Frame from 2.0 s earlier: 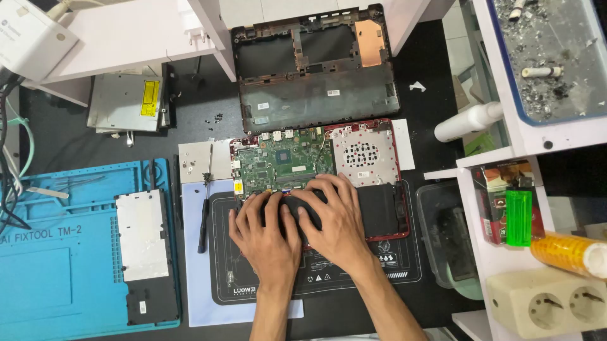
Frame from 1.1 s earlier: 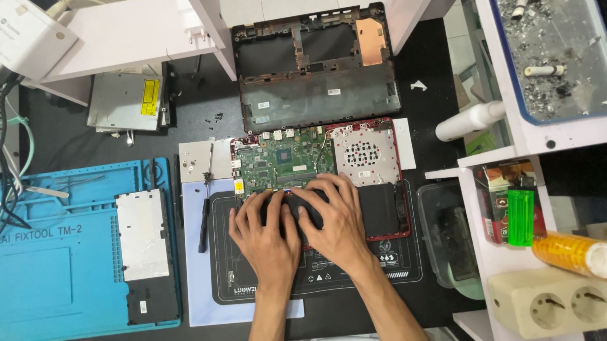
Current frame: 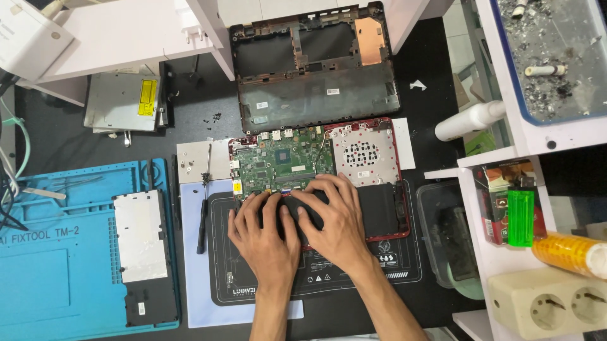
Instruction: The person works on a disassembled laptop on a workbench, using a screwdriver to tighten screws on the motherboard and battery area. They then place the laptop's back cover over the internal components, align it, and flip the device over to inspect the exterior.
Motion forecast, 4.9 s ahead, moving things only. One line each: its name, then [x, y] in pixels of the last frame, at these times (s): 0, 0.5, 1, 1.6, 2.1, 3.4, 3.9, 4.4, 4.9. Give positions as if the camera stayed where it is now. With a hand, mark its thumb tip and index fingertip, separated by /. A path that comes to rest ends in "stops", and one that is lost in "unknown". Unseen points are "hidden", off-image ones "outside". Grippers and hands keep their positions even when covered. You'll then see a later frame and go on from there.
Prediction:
right hand: [301, 211]/[296, 192] [301, 210]/[296, 193] [301, 210]/[296, 191] [302, 208]/[295, 191] [300, 209]/[300, 174] [300, 209]/[301, 174] [300, 207]/[301, 174] [300, 208]/[299, 178] [301, 209]/[297, 179]

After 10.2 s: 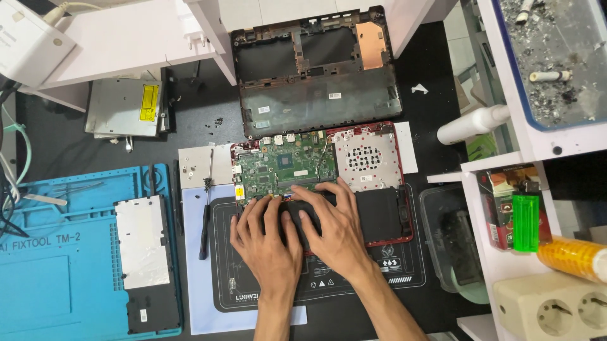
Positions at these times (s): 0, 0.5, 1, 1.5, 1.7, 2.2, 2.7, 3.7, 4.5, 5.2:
dark blue-handled screwdriver: [207, 204] [207, 204] [207, 204] [207, 204] [207, 204] [207, 204] [207, 204] [208, 207] [194, 191] [175, 164]
left hand: [286, 215]/[277, 198] [287, 216]/[272, 200] [288, 218]/[280, 202] [288, 218]/[282, 200] [288, 218]/[282, 200] [284, 220]/[272, 205] [285, 238]/[274, 210] [210, 232]/[200, 225] [173, 193]/[168, 193] [152, 167]/[142, 165]
right hand: [302, 213]/[296, 186] [301, 218]/[289, 188] [300, 217]/[297, 186] [299, 216]/[298, 184] [301, 216]/[300, 183] [308, 219]/[305, 192] [354, 231]/[351, 202] [343, 231]/[348, 202] [292, 166]/[302, 156] [290, 171]/[291, 165]

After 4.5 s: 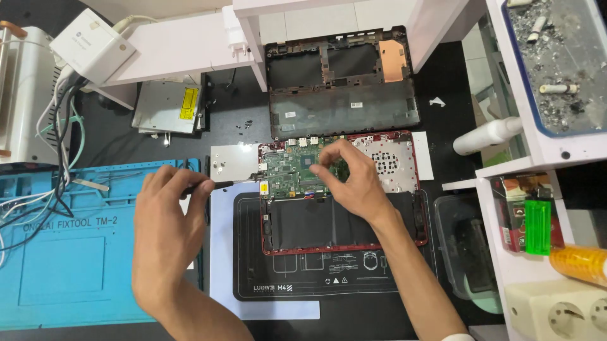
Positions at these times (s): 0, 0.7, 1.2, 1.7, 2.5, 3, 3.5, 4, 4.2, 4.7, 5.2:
dark blue-handled screwdriver: [226, 185] [210, 160] [192, 136] [199, 139] [252, 167] [249, 169] [255, 170] [279, 174] [278, 172] [257, 165] [252, 164]
left hand: [209, 184]/[204, 184] [192, 160]/[183, 158] [181, 141]/[174, 138] [189, 141]/[181, 138] [232, 156]/[228, 160] [229, 157]/[225, 163] [236, 159]/[234, 164] [271, 160]/[266, 164] [269, 161]/[263, 164] [235, 150]/[231, 158] [225, 151]/[222, 161]
right hand: [314, 168]/[323, 160] [311, 173]/[312, 168] [312, 173]/[311, 169] [312, 172]/[312, 168] [311, 174]/[311, 168] [311, 176]/[312, 169] [310, 179]/[310, 172] [309, 185]/[304, 176] [309, 185]/[304, 175] [318, 172]/[321, 164] [318, 177]/[324, 168]

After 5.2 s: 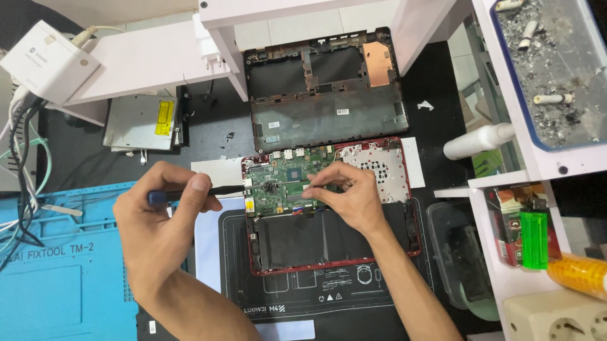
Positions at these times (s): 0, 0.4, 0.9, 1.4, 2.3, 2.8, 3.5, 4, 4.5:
dark blue-handled screwdriver: [234, 189] [238, 193] [240, 193] [242, 189] [225, 193] [209, 216] [223, 223] [220, 236] [198, 239]
left hand: [203, 178]/[200, 188] [211, 180]/[207, 190] [208, 185]/[208, 189] [222, 186]/[214, 180] [201, 184]/[197, 186] [196, 208]/[188, 210] [219, 222]/[209, 217] [223, 240]/[215, 231] [189, 242]/[183, 236]
right hand: [307, 193]/[313, 184] [306, 196]/[314, 187] [310, 194]/[317, 187] [302, 201]/[308, 192] [305, 205]/[306, 172] [271, 253]/[266, 225] [271, 249]/[266, 228] [270, 255]/[262, 220] [269, 262]/[259, 221]

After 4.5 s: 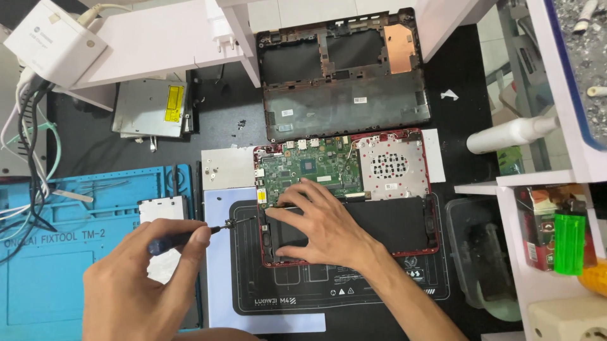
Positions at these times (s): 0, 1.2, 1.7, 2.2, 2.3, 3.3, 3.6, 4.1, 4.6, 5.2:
dark blue-handled screwdriver: [211, 231] [203, 224] [202, 222] [200, 219] [200, 218] [213, 205] [217, 209] [218, 210] [213, 209] [216, 214]
left hand: [201, 234]/[195, 228] [195, 231]/[188, 221] [194, 227]/[188, 219] [188, 228]/[182, 218] [188, 226]/[182, 216] [260, 211]/[240, 192] [265, 219]/[243, 197] [265, 217]/[245, 196] [265, 221]/[240, 199] [267, 220]/[248, 198]
right hand: [281, 255]/[271, 213] [285, 268]/[273, 210] [292, 268]/[272, 211] [289, 263]/[279, 211] [289, 260]/[279, 212] [290, 252]/[282, 210] [289, 254]/[282, 211] [285, 267]/[275, 210] [291, 272]/[277, 212] [289, 270]/[281, 212]

